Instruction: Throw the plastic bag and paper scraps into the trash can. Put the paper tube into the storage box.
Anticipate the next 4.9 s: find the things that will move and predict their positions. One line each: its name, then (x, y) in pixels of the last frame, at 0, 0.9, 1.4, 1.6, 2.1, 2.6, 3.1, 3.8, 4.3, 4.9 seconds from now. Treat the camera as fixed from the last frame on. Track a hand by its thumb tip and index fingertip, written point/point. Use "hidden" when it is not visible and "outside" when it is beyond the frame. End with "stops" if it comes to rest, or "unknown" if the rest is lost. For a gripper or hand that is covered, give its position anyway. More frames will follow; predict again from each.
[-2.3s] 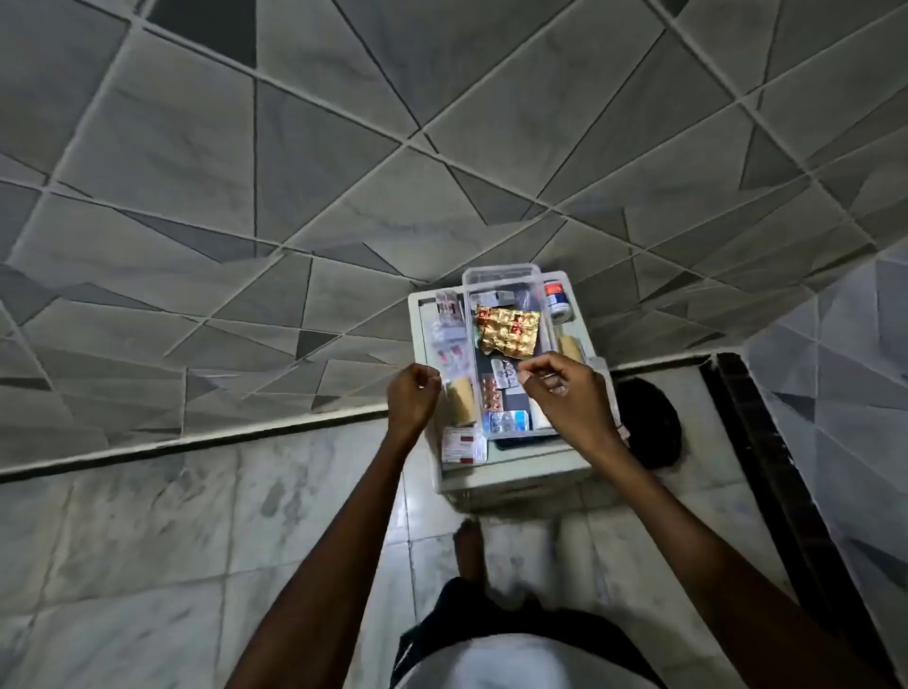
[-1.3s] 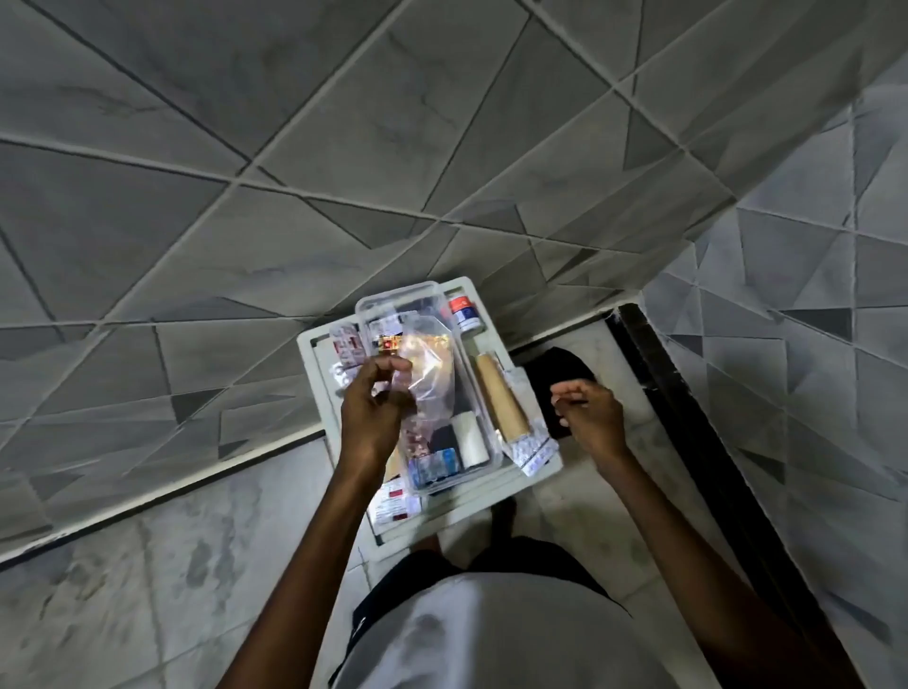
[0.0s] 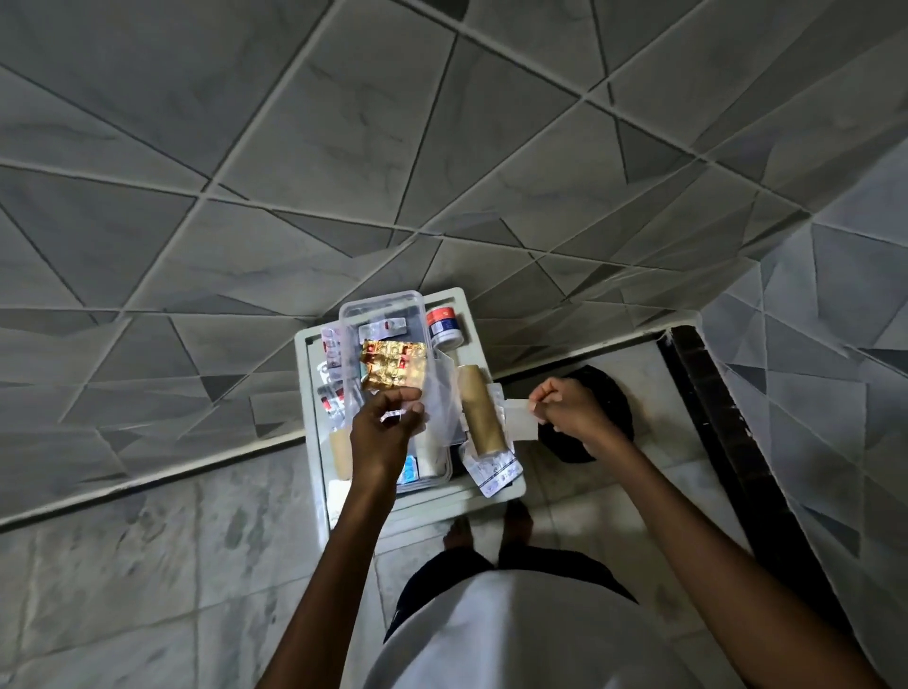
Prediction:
clear plastic bag: (441, 398) (600, 371) (587, 399) (582, 402) hidden hidden hidden hidden hidden hidden
white paper scrap: (521, 419) (642, 388) (615, 398) (597, 403) hidden hidden hidden hidden hidden hidden
long tan paper tube: (480, 409) (480, 409) (480, 409) (480, 409) (480, 409) (480, 409) (464, 410) (457, 399) (395, 359) (391, 344)
short tan paper tube: (342, 453) (342, 453) (342, 453) (342, 453) (342, 453) (342, 453) (344, 452) (346, 451) (322, 437) (366, 336)
left hand: (420, 408)/(417, 396) (582, 374)/(582, 360) (577, 402)/(576, 400) (571, 406)/(567, 405) (607, 381)/(611, 379) (510, 387)/(519, 385) (356, 428)/(358, 424) (349, 494)/(333, 430) (325, 472)/(306, 419) (356, 357)/(352, 312)
right hand: (531, 405)/(533, 403) (656, 380)/(651, 376) (629, 396)/(626, 393) (609, 409)/(606, 404) (642, 385)/(635, 379) (570, 403)/(561, 396) (462, 429)/(478, 405) (440, 417)/(463, 402) (370, 375)/(404, 349) (370, 358)/(396, 322)

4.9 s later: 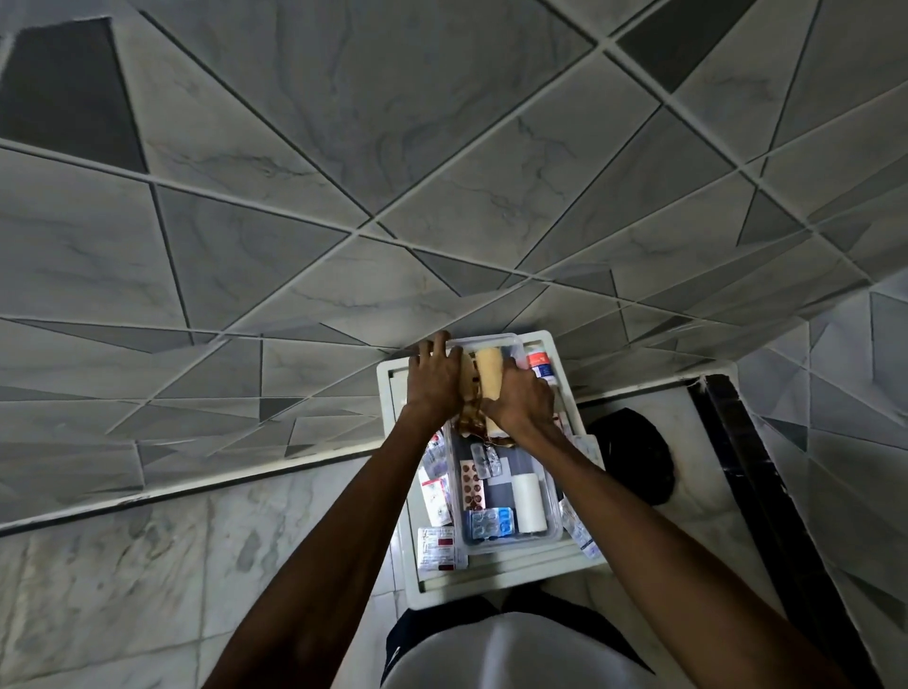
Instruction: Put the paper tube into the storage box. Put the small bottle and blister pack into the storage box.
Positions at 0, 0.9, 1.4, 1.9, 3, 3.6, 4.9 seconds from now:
small bottle with red cap: (542, 368) (539, 369) (552, 387) (535, 431) (508, 393) (518, 430) (512, 449)
silver blister pack with red mark: (436, 443) hidden hidden (431, 442) (449, 435) (470, 428) (470, 428)
left hand: (459, 397)/(456, 350) (463, 402)/(434, 375) (473, 432)/(469, 414) (435, 480)/(435, 461) (435, 428)/(433, 432) (455, 412)/(453, 415) (470, 448)/(463, 424)
right hand: (479, 401)/(505, 365) (552, 406)/(543, 351) (555, 417)/(555, 373) (543, 469)/(540, 409) (501, 429)/(512, 386) (513, 466)/(521, 417) (520, 482)/(520, 436)

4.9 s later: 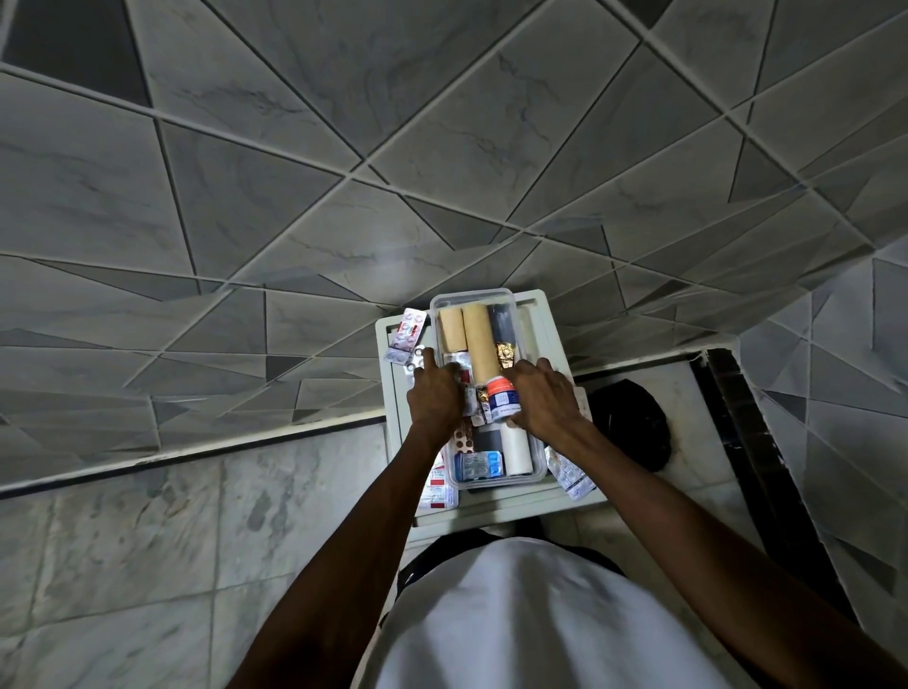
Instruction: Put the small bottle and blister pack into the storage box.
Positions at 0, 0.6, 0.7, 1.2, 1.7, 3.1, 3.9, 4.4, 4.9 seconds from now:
small pink-printed blister pack: (409, 330) (409, 330) (409, 327) (417, 325) (407, 356) (462, 373) (454, 377) hidden hidden
long white and red blister pack: hidden hidden hidden hidden (548, 399) (506, 397) (478, 382) (459, 384) (459, 384)
left hand: (461, 396)/(456, 374) (429, 354)/(420, 348) (403, 352)/(394, 351) (421, 341)/(398, 332) (410, 362)/(404, 371) (458, 387)/(453, 392) (447, 372)/(429, 371) (414, 388)/(408, 390) (419, 365)/(405, 368)
right hand: (507, 424)/(509, 382) (498, 391)/(506, 357) (493, 376)/(501, 349) (492, 364)/(495, 354) (559, 384)/(549, 377) (515, 402)/(515, 406) (486, 388)/(489, 388) (489, 375)/(484, 379) (510, 393)/(505, 394)

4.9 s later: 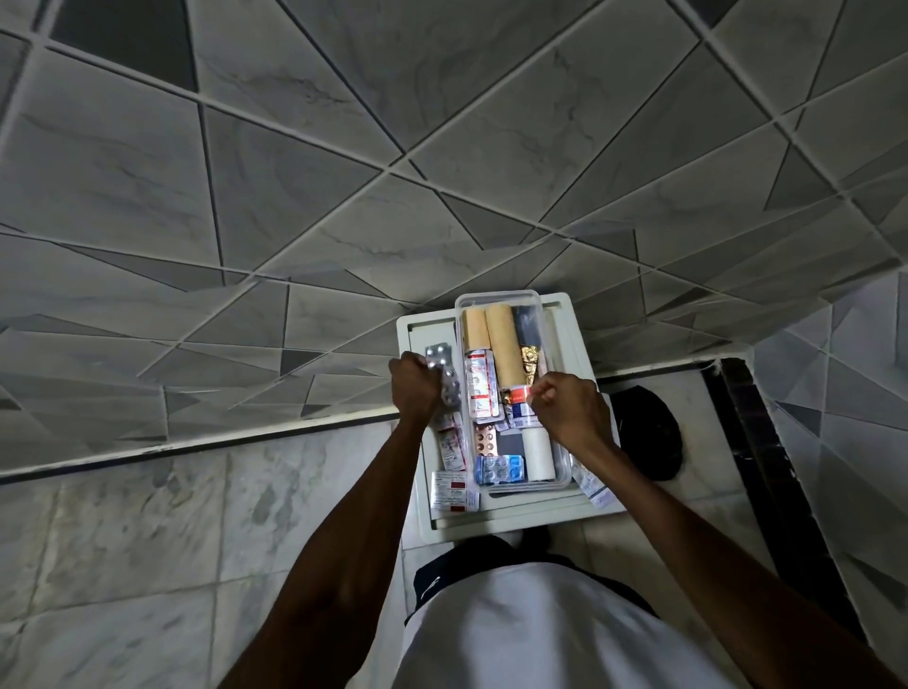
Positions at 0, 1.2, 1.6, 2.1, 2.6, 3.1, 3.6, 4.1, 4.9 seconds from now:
silver blister pack with round pills: (443, 375) (523, 444) (518, 461) (518, 461) (518, 461) (518, 461) (518, 461) hidden hidden
large blister pack with red stripe: hidden hidden hidden (592, 420) (586, 410) (598, 392) (550, 364) (501, 435) (509, 436)
white blister pack with red print: (451, 445) (451, 445) (451, 445) (453, 440) (455, 436) (455, 440) (446, 425) (461, 402) (503, 426)
silver blister pack with blue print: (594, 484) (594, 484) (594, 484) (594, 484) (594, 484) (594, 484) (594, 484) (594, 484) (587, 466)
left hand: (442, 365)/(427, 368) (524, 442)/(511, 429) (515, 434)/(511, 402) (497, 417)/(493, 394) (457, 439)/(430, 435) (464, 436)/(436, 430) (430, 411)/(429, 422) (440, 382)/(439, 387) (456, 417)/(451, 419)
right hand: (539, 397)/(533, 398) (573, 419)/(561, 418) (579, 418)/(564, 418) (602, 430)/(605, 411) (580, 414)/(599, 404) (606, 389)/(623, 388) (561, 358)/(575, 349) (508, 424)/(518, 421) (583, 472)/(587, 431)

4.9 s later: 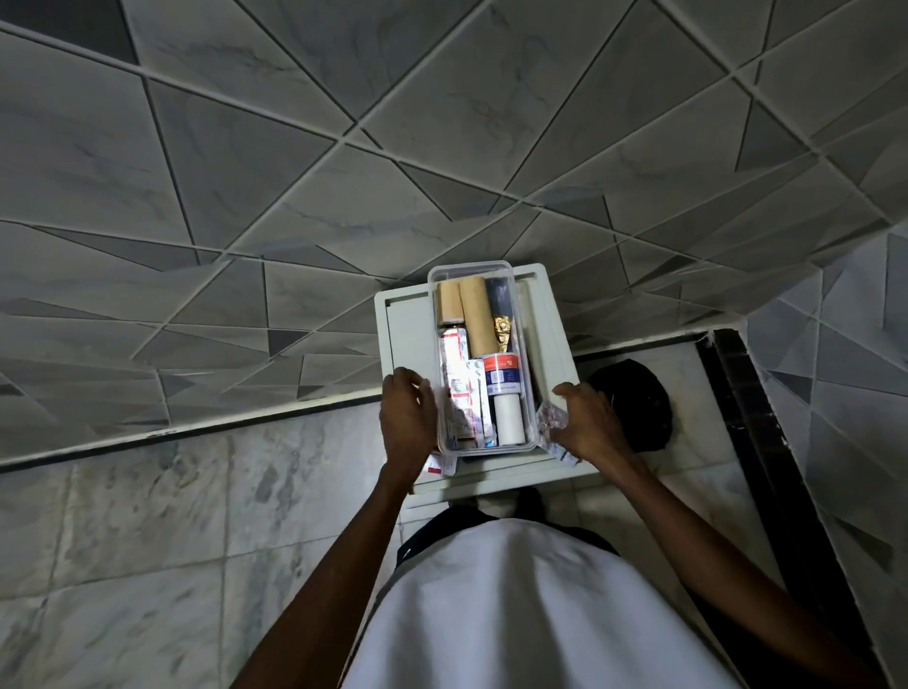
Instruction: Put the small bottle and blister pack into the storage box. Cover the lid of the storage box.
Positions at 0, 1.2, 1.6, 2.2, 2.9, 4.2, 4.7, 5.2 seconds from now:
long tan paper tube: (478, 315) (478, 315) (478, 315) (478, 315) (478, 315) (399, 290) (465, 294) hidden
short tan paper tube: (450, 301) (450, 301) (450, 301) hidden hidden (375, 285) (439, 289) hidden
small bottle with red cap: (502, 374) (502, 374) (502, 374) (502, 374) (502, 374) (440, 379) (503, 374) hidden
large blister pack with red stripe: (475, 401) (475, 401) (475, 401) (475, 401) (475, 401) (418, 415) (483, 407) hidden
white blister pack with red print: (457, 381) (457, 381) (457, 381) (457, 381) (457, 381) (385, 403) (458, 399) hidden
silver blister pack with blue print: (555, 429) (492, 334) (484, 326) (481, 329) (481, 329) (415, 334) (477, 333) hidden
square blister pack with red label: (438, 463) (436, 330) (453, 329) (446, 296) (454, 298) (380, 310) (446, 312) (442, 311)
clear plastic storage box: (481, 358) (481, 358) (481, 358) (481, 358) (481, 358) (416, 367) (483, 365) (475, 365)
blue-grey box lid: hidden hidden hidden hidden hidden (508, 355) (550, 332) (498, 340)
left hand: (425, 384)/(421, 387) (422, 341)/(420, 331) (437, 336)/(434, 328) (438, 311)/(447, 315) (424, 323)/(420, 333) (381, 358)/(375, 366) (454, 357)/(445, 372) (418, 325)/(428, 336)
right hand: (552, 435)/(557, 396) (507, 331)/(509, 331) (501, 316)/(503, 320) (512, 320)/(502, 325) (514, 368)/(527, 355) (528, 360)/(546, 365) (559, 339)/(572, 342) (468, 385)/(481, 356)

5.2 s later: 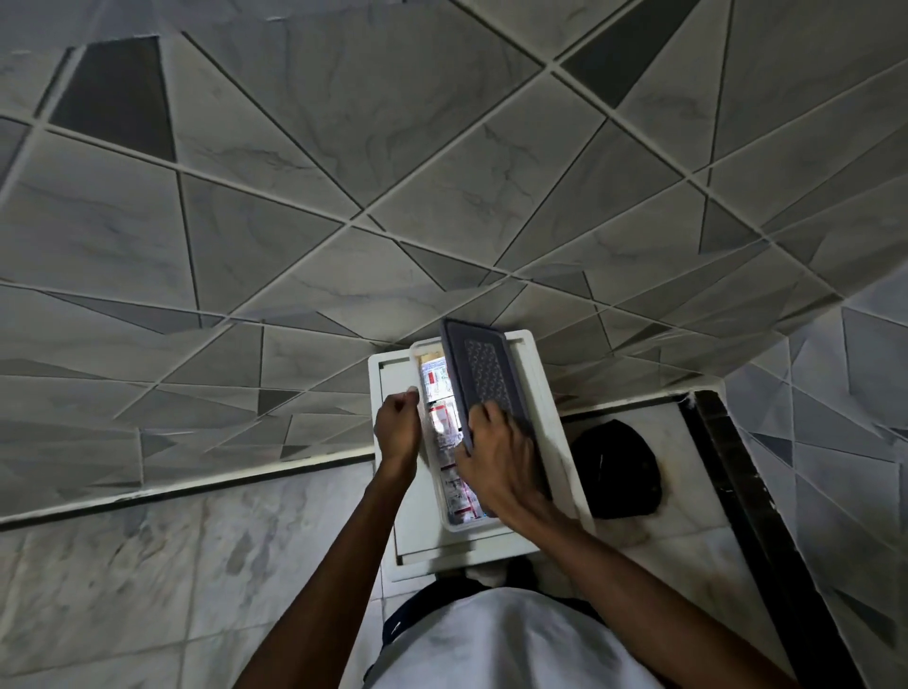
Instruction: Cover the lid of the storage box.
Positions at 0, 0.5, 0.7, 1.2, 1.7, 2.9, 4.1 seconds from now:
blue-grey box lid: (490, 405) (481, 424) (477, 425) (472, 426) (477, 435) stops
left hand: (412, 389)/(421, 400) (428, 408)/(430, 402) (420, 404)/(423, 402) (424, 396)/(412, 395) (425, 353)/(422, 348) (428, 383)/(420, 382) (431, 422)/(423, 420)
right hand: (460, 450)/(473, 421) (505, 418)/(513, 403) (503, 416)/(515, 405) (499, 413)/(509, 404) (492, 351)/(481, 334) (501, 375)/(500, 347) (504, 416)/(510, 409)

